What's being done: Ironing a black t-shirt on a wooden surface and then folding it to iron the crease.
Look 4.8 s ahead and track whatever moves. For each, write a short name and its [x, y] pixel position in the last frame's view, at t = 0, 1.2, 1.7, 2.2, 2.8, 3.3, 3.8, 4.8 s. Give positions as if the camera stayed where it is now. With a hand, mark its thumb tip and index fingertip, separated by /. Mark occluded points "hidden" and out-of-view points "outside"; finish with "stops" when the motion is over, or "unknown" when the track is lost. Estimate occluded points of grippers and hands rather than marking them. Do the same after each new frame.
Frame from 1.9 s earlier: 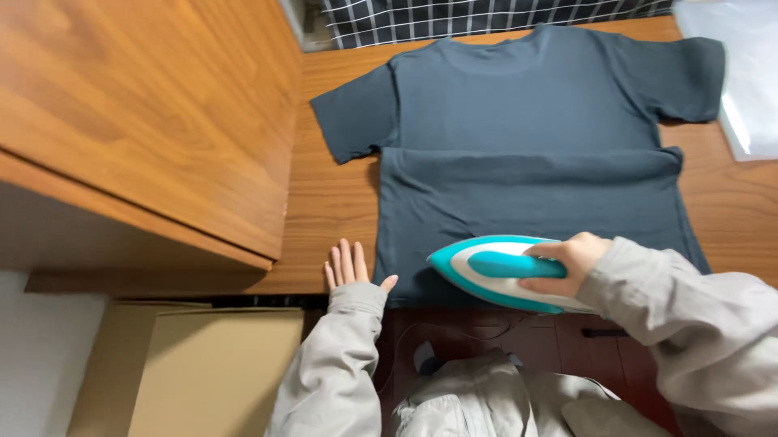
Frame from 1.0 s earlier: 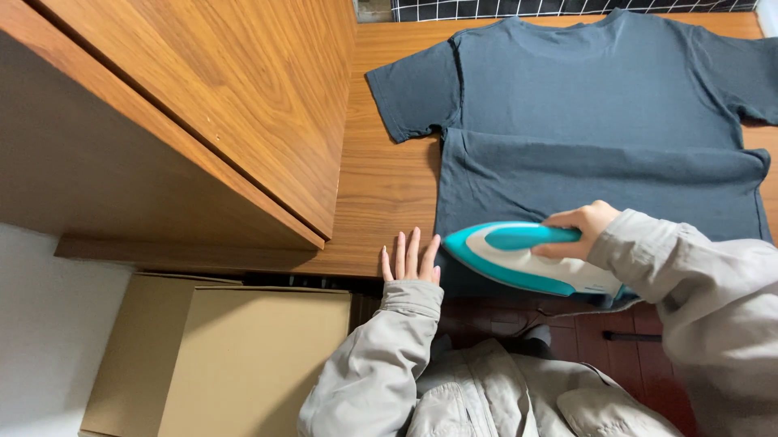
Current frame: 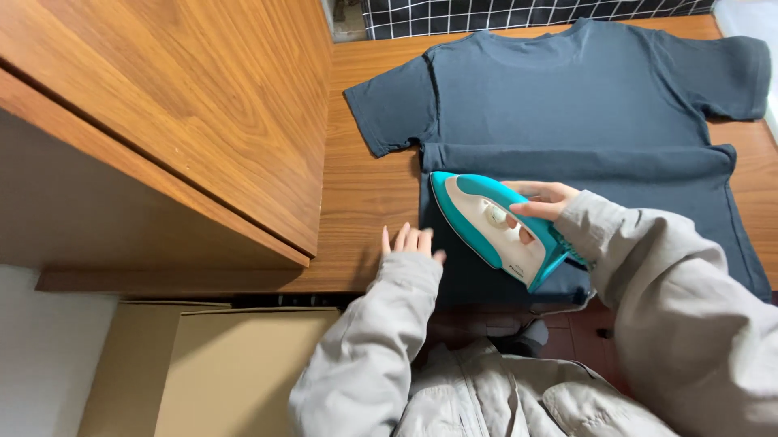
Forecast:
teal and white iron: [504, 227] [617, 264] [631, 250] [623, 245] [647, 252] [641, 262] [649, 248] [652, 245]
left hand: [443, 256]/[428, 234] [457, 215]/[454, 189] [514, 269]/[491, 219] [503, 279]/[491, 228] [474, 280]/[460, 236] [524, 315]/[519, 318] [495, 288]/[492, 291] [493, 290]/[492, 300]
right hand: [509, 209]/[496, 186] [648, 258]/[640, 240] [656, 258]/[649, 226] [648, 240]/[644, 220] [669, 238]/[686, 230] [677, 261]/[678, 241] [672, 237]/[696, 224] [674, 235]/[696, 228]

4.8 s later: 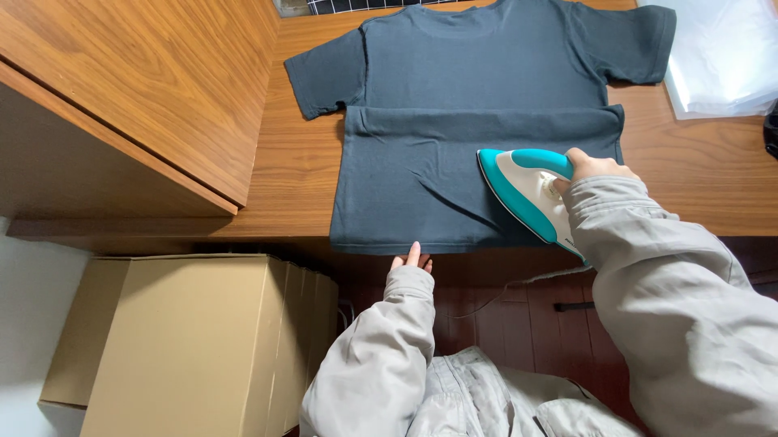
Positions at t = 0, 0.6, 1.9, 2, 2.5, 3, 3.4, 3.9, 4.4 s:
teal and white iron: [539, 193] [539, 193] [529, 219] [521, 221] [464, 233] [425, 237] [532, 246] [425, 203] [437, 254]
left hand: [414, 243]/[415, 254] [407, 255]/[405, 258] [331, 256]/[333, 259] [324, 249]/[313, 258] [379, 180]/[362, 156] [375, 188]/[365, 163] [383, 189]/[364, 161] [363, 213]/[355, 185] [362, 216]/[354, 191]
right hand: [553, 182]/[575, 177] [553, 183]/[577, 175] [550, 213]/[554, 195] [547, 220]/[551, 205] [465, 217]/[457, 213] [422, 235]/[425, 230] [532, 235]/[534, 239] [429, 196]/[434, 190] [450, 257]/[445, 244]

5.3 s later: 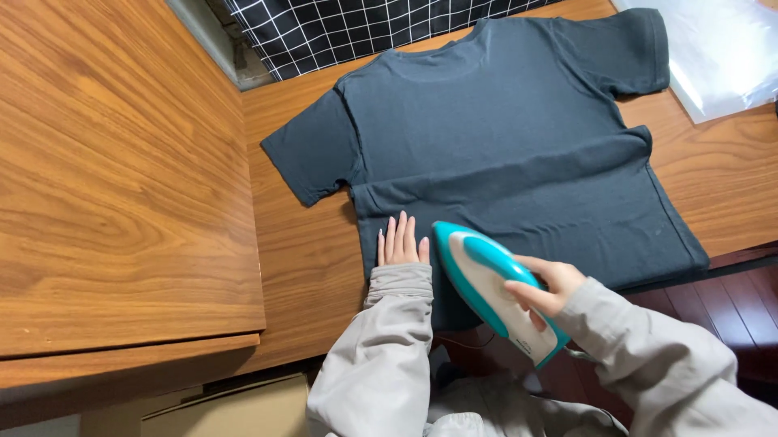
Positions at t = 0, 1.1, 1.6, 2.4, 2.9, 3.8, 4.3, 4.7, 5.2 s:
teal and white iron: [496, 288] [622, 258] [697, 243] [689, 240] [717, 253] [643, 260] [660, 265] [666, 262] [633, 259]
left hand: [425, 238]/[411, 217] [429, 241]/[411, 215] [425, 242]/[409, 215] [426, 241]/[409, 214] [423, 241]/[405, 215] [420, 240]/[407, 219] [420, 240]/[408, 219] [417, 241]/[404, 218] [423, 245]/[395, 222]
right hand: [510, 289]/[500, 261] [635, 245]/[630, 254] [723, 214]/[720, 236] [719, 201]/[711, 225] [735, 221]/[748, 235] [660, 238]/[660, 232] [680, 252]/[678, 251] [680, 238]/[680, 252] [626, 245]/[654, 271]

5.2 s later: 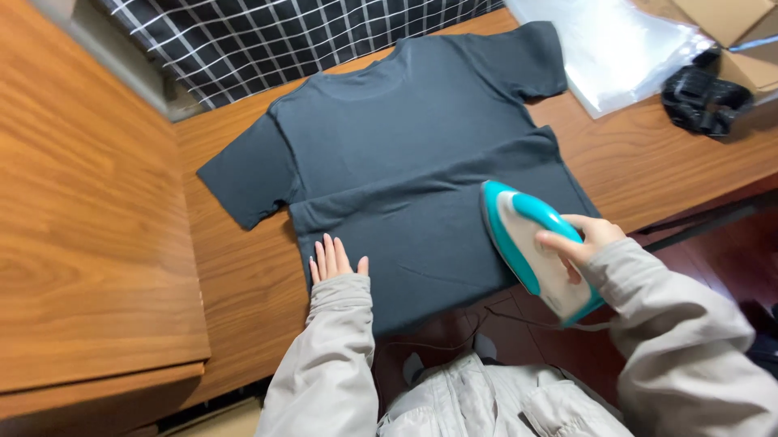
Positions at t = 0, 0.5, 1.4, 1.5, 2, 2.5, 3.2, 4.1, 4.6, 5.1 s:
teal and white iron: [542, 249] [432, 252] [479, 249] [499, 243] [568, 236] [584, 234] [540, 190] [539, 214] [530, 204] [540, 236]
left hand: [366, 258]/[336, 239] [361, 262]/[336, 242] [359, 264]/[329, 244] [359, 264]/[328, 244] [359, 263]/[328, 244] [360, 264]/[330, 243] [380, 250]/[334, 237] [397, 274]/[361, 240] [402, 281]/[366, 247] [432, 275]/[406, 235]
right hand: [534, 236]/[561, 258] [445, 250]/[460, 230] [493, 247]/[505, 225] [511, 241]/[532, 225] [569, 212]/[606, 222] [582, 201]/[621, 207] [563, 180]/[559, 167] [569, 212]/[562, 187] [555, 197]/[550, 181] [568, 237]/[566, 219]

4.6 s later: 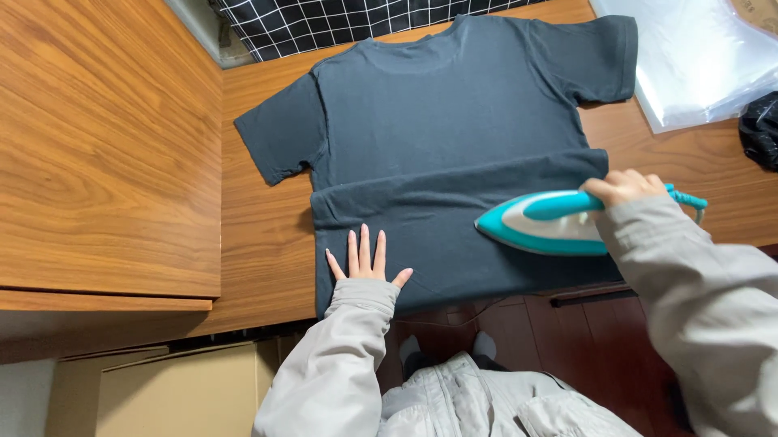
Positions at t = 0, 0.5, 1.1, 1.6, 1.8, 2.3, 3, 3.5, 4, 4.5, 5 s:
teal and white iron: [559, 222] [563, 258] [559, 236] [579, 244] [584, 221] [536, 197] [567, 230] [577, 244] [528, 256] [538, 220] [590, 263]
left hand: [410, 272]/[381, 232] [441, 273]/[424, 227] [443, 283]/[429, 236] [442, 292]/[430, 247] [444, 297]/[433, 253] [449, 311]/[436, 264] [438, 276]/[418, 228] [443, 277]/[423, 233] stops
right hand: [589, 220]/[587, 202] [592, 265]/[595, 246] [580, 242]/[587, 215] [597, 234]/[608, 224] [603, 211]/[605, 201] [540, 173]/[544, 173] [574, 211]/[583, 224] [591, 228]/[593, 244] [528, 258]/[536, 238] [537, 208]/[544, 192] [609, 250]/[600, 244]

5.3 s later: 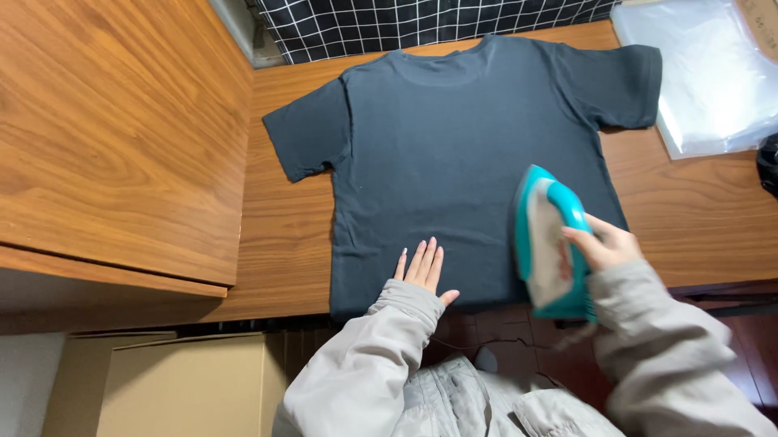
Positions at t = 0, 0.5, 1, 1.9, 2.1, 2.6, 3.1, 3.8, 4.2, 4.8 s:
teal and white iron: [551, 243] [470, 248] [540, 206] [470, 268] [509, 266] [600, 274] [437, 260] [392, 242] [379, 218] [389, 215]
left hand: [456, 292]/[439, 248] [420, 262]/[394, 230] [421, 266]/[393, 235] [418, 264]/[392, 235] [418, 265]/[391, 234] [416, 270]/[386, 236] [361, 283]/[324, 255] [358, 286]/[334, 255] [357, 286]/[346, 259] [357, 286]/[343, 258]
right hand: [566, 232]/[572, 243] [469, 235]/[463, 226] [552, 180]/[560, 178] [479, 259]/[478, 235] [519, 258]/[514, 248] [608, 255]/[614, 249] [438, 248]/[440, 238] [394, 227]/[383, 211] [375, 193]/[381, 203] [383, 190]/[393, 205]

